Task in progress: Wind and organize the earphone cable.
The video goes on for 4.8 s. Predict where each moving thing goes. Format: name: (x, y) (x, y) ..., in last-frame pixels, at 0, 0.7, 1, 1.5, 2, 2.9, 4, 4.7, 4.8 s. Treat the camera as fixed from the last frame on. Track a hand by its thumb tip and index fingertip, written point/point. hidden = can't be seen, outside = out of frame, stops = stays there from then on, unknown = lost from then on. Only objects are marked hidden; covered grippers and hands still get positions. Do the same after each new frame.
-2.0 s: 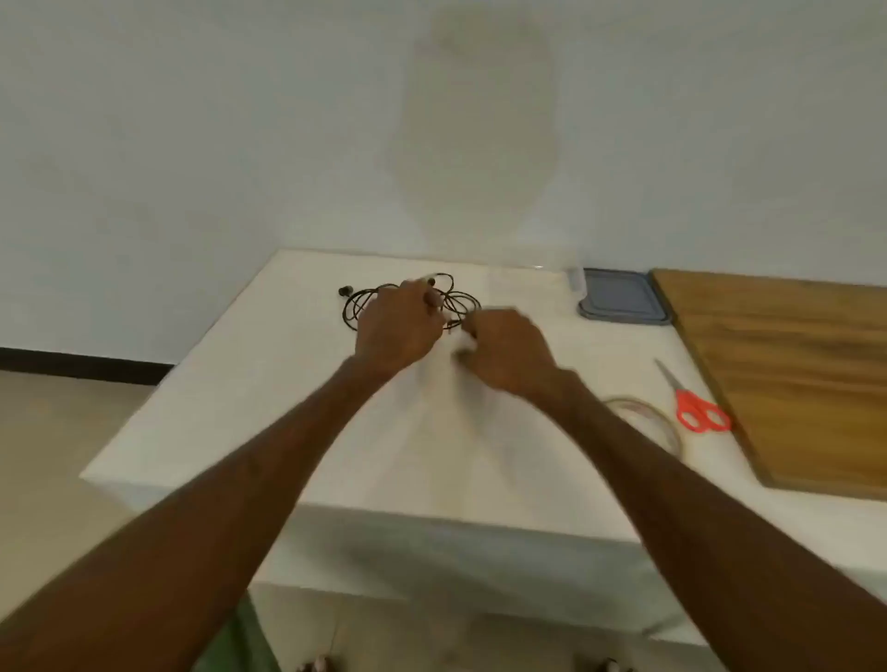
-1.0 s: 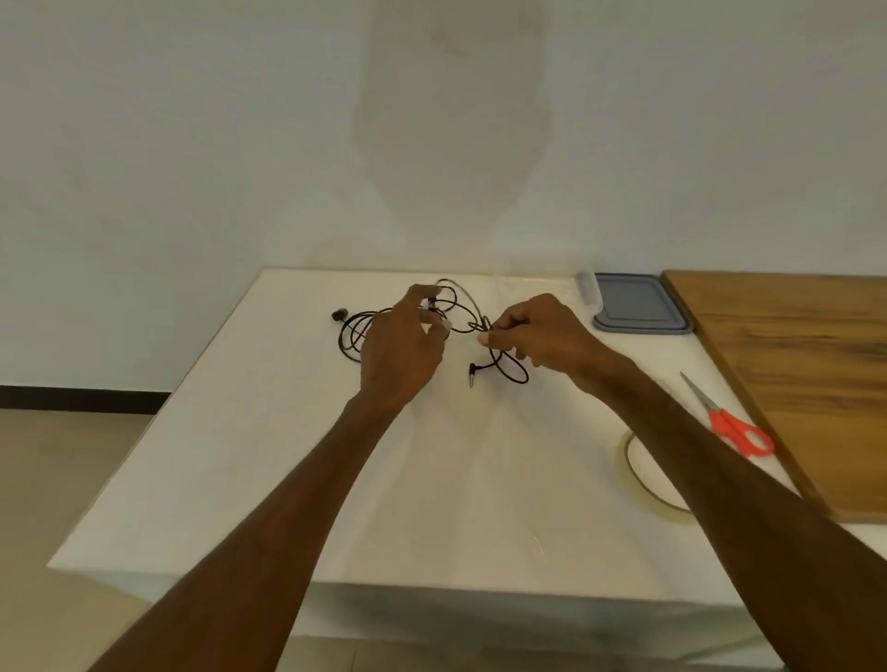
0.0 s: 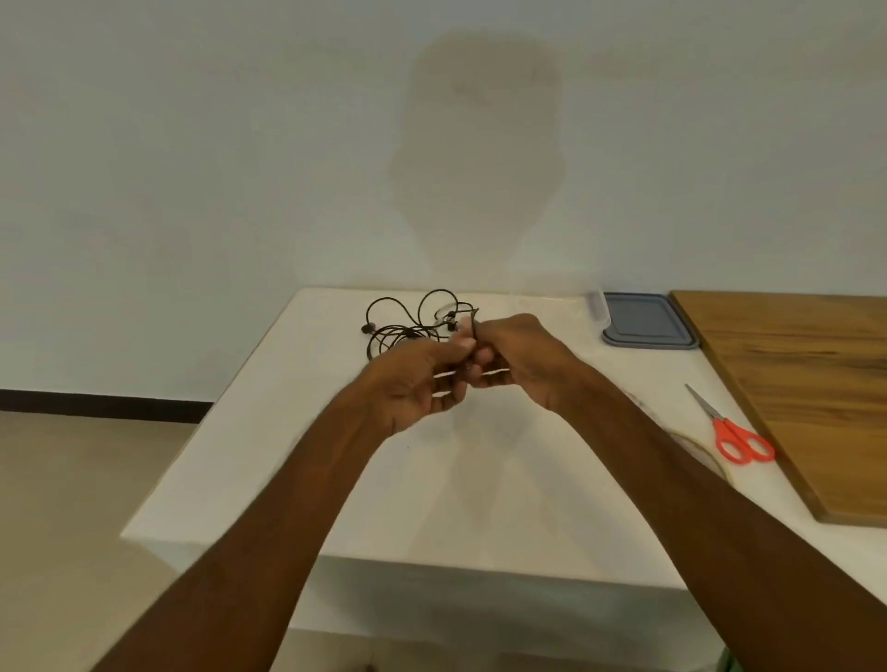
black wired earphones: (450, 321) (454, 364) (473, 335) (492, 342) (468, 327) (501, 293) (465, 288) (503, 315) (495, 309)
left hand: (476, 347)/(484, 351) (471, 320)/(476, 313) (452, 303)/(459, 300) (492, 357)/(479, 352) (370, 299)/(390, 266) (492, 361)/(509, 361) (460, 299)/(448, 255) (419, 355)/(434, 320) (419, 343)/(445, 295)
right hand: (463, 324)/(456, 350) (475, 294)/(474, 327) (469, 295)/(478, 345) (509, 280)/(495, 288) (471, 301)/(497, 336) (500, 242)/(477, 254) (486, 247)/(505, 289) (530, 243)/(541, 272) (516, 246)/(528, 276)

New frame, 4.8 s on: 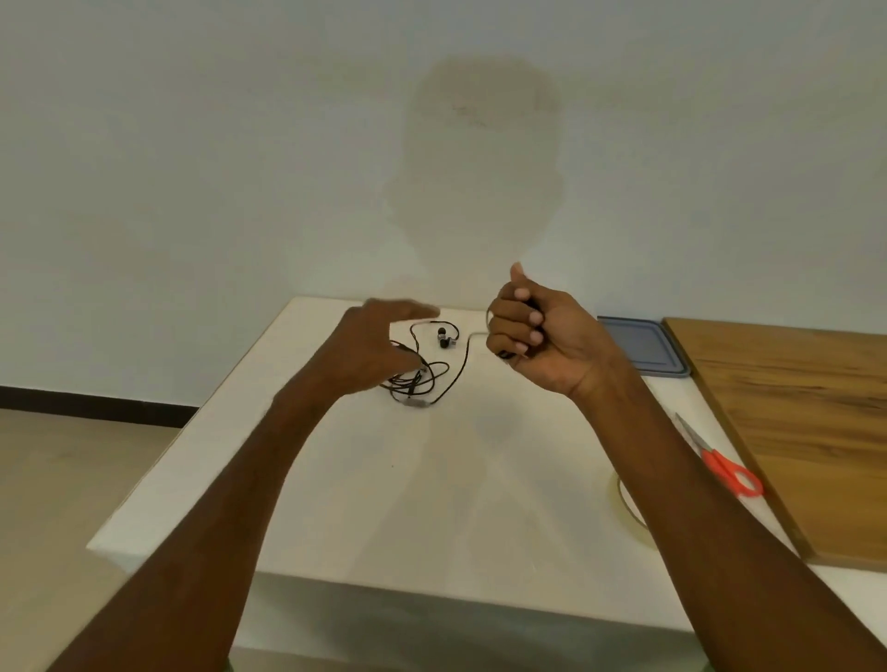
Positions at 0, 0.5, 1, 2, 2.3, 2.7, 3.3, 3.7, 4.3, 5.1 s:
black wired earphones: (488, 330) (481, 318) (446, 349) (500, 329) (477, 337) (521, 306) (478, 335) (510, 317) (495, 392) (526, 412)
left hand: (409, 360)/(438, 313) (487, 355)/(497, 375) (454, 316)/(440, 358) (479, 338)/(473, 352) (453, 305)/(448, 312) (509, 393)/(509, 397) (451, 312)/(459, 323) (520, 385)/(518, 398) (471, 362)/(478, 341) (511, 399)/(514, 383)
right hand: (511, 268)/(522, 299) (484, 267)/(471, 274) (445, 306)/(464, 376) (497, 302)/(480, 330) (473, 280)/(484, 353) (534, 247)/(522, 265) (467, 283)/(484, 347) (520, 260)/(502, 284) (472, 300)/(464, 394) (488, 322)/(493, 417)

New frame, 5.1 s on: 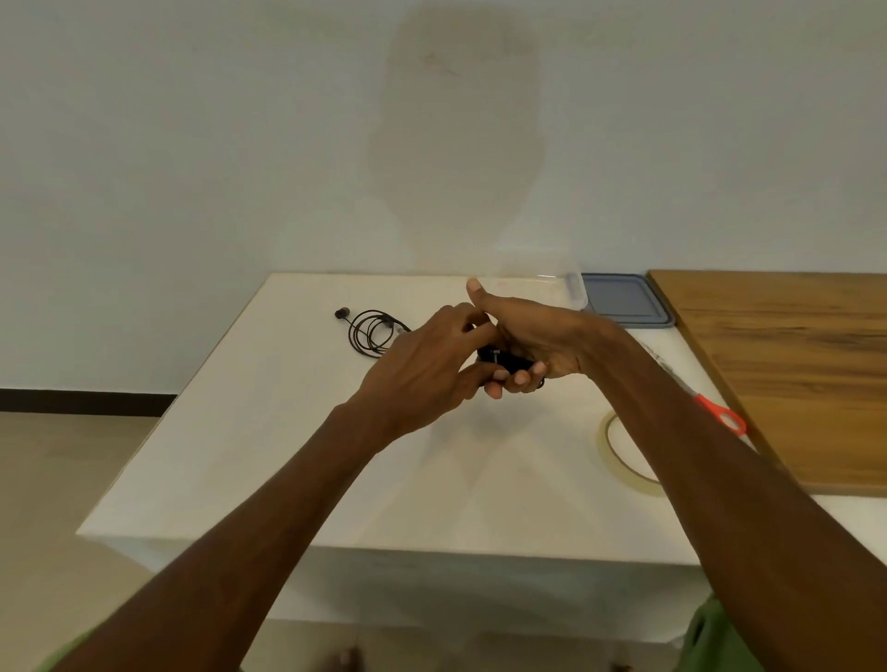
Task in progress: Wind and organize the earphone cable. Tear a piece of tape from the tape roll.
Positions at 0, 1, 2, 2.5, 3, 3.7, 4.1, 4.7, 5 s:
black wired earphones: (507, 363) (504, 370) (537, 380) (556, 385) (556, 385) hidden hidden hidden hidden
roll of clear tape: (632, 452) (632, 452) (632, 452) (635, 441) (612, 367) (575, 349) (576, 348) stops
left hand: (496, 357)/(498, 342) (497, 367)/(490, 356) (584, 365)/(571, 351) (648, 408)/(636, 398) (604, 339)/(601, 326) (560, 342)/(566, 322) (564, 313)/(577, 301) (574, 317)/(594, 291) (569, 321)/(568, 313)
right hand: (469, 281)/(479, 376) (483, 300)/(493, 315) (577, 331)/(575, 333) (653, 367)/(672, 376) (646, 371)/(624, 361) (622, 355)/(591, 333) (616, 336)/(590, 338) (604, 316)/(580, 332) (617, 321)/(595, 326)

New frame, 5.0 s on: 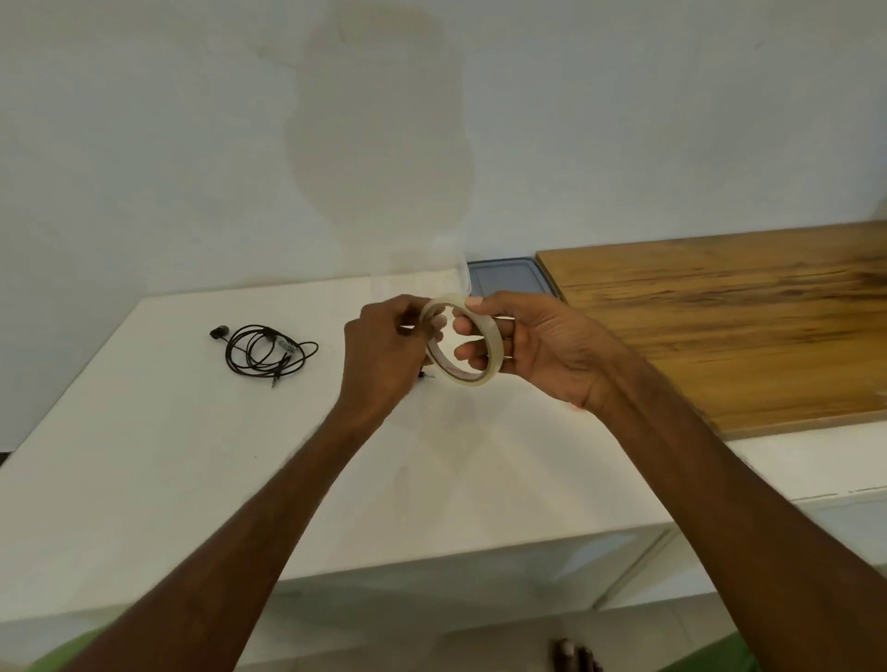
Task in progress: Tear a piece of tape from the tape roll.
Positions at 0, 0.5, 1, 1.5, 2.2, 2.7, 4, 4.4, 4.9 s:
roll of clear tape: (462, 339) (468, 342) (470, 340) (461, 335) (466, 336) (456, 334) (465, 314) (474, 326) (473, 324)
left hand: (436, 311)/(437, 303) (438, 311)/(457, 285) (454, 312)/(450, 307) (438, 309)/(443, 311) (441, 309)/(448, 292) (467, 325)/(461, 313) (495, 318)/(466, 298) (494, 327)/(478, 310) (501, 332)/(478, 309)
right hand: (472, 306)/(455, 314) (471, 311)/(462, 318) (480, 307)/(472, 319) (470, 301)/(453, 309) (472, 306)/(465, 315) (464, 295)/(479, 293) (477, 289)/(483, 284) (489, 315)/(490, 299) (490, 300)/(482, 296)

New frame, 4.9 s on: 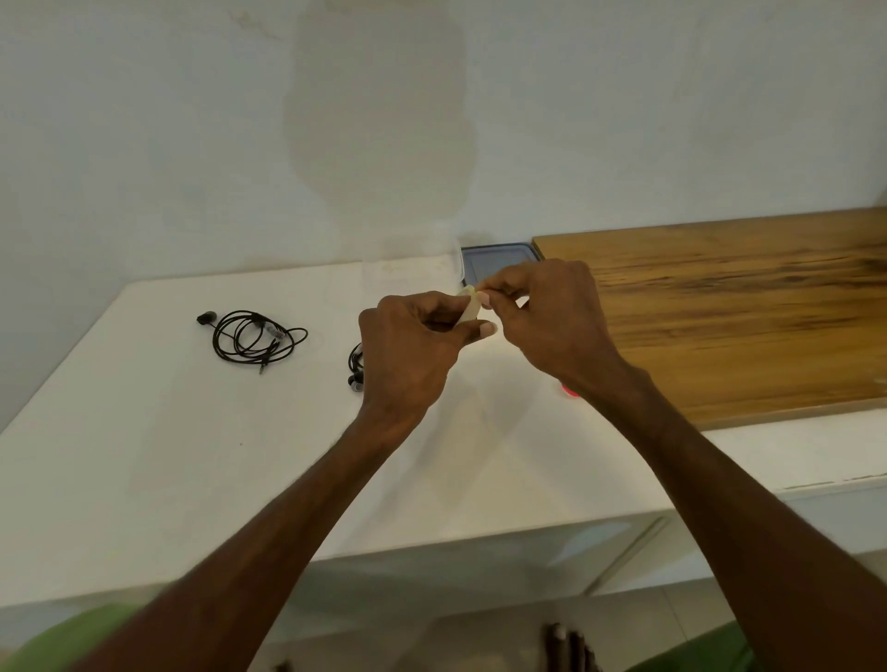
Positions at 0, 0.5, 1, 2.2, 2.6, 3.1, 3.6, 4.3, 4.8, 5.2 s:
roll of clear tape: (466, 310) (469, 319) (468, 309) (469, 321) (450, 343) (474, 352) (477, 347) (498, 349) (501, 361) (484, 343)
left hand: (492, 319)/(470, 295) (484, 321)/(467, 299) (487, 323)/(464, 299) (497, 326)/(476, 292) (486, 341)/(465, 317) (500, 350)/(487, 334) (500, 353)/(479, 327) (517, 346)/(514, 334) (524, 363)/(524, 357) (522, 373)/(519, 340)
right hand: (483, 285)/(474, 282) (478, 320)/(485, 299) (480, 325)/(492, 301) (486, 299)/(483, 310) (519, 283)/(516, 307) (477, 341)/(484, 324) (493, 340)/(492, 334) (519, 343)/(522, 345) (538, 362)/(538, 356) (534, 361)/(540, 358)

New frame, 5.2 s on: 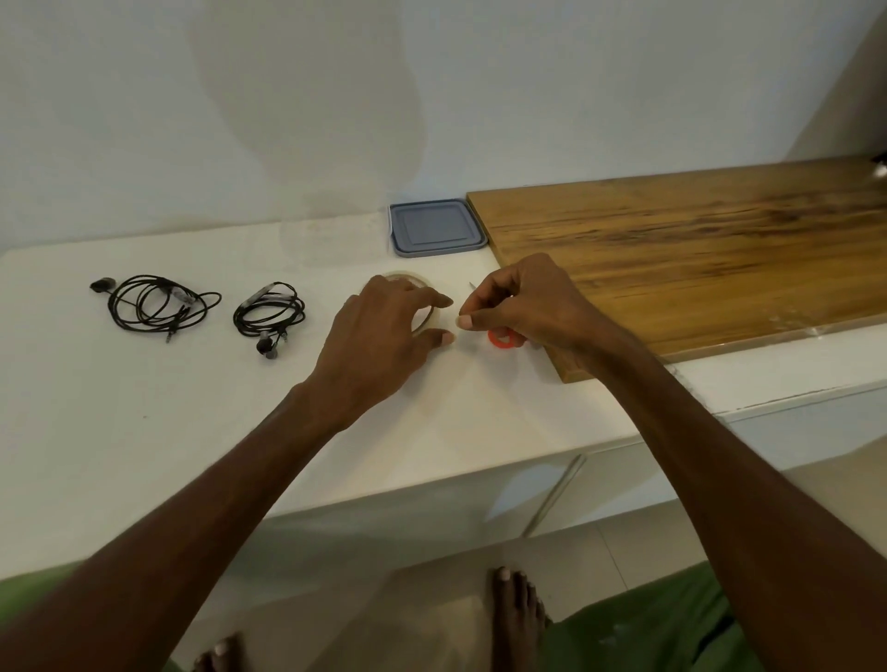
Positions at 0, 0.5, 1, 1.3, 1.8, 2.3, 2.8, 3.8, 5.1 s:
roll of clear tape: (409, 299) (412, 312) (401, 321) (399, 321) (407, 325) (419, 340) (422, 321) (442, 274) (404, 284)
red-handled scissors: (502, 331) (502, 331) (502, 331) (502, 331) (502, 331) (502, 331) (495, 329) (503, 302) (471, 272)
left hand: (448, 328)/(446, 295) (452, 327)/(442, 298) (458, 292)/(474, 275) (474, 299)/(476, 281) (467, 322)/(481, 300) (495, 322)/(484, 283) (492, 291)/(485, 282) (445, 169)/(427, 170) (406, 173)/(398, 178)
right hand: (459, 315)/(465, 312) (468, 316)/(474, 316) (463, 320)/(465, 312) (470, 319)/(471, 312) (474, 312)/(480, 303) (497, 298)/(492, 272) (485, 329)/(503, 298) (493, 307)/(499, 308) (463, 290)/(467, 278)

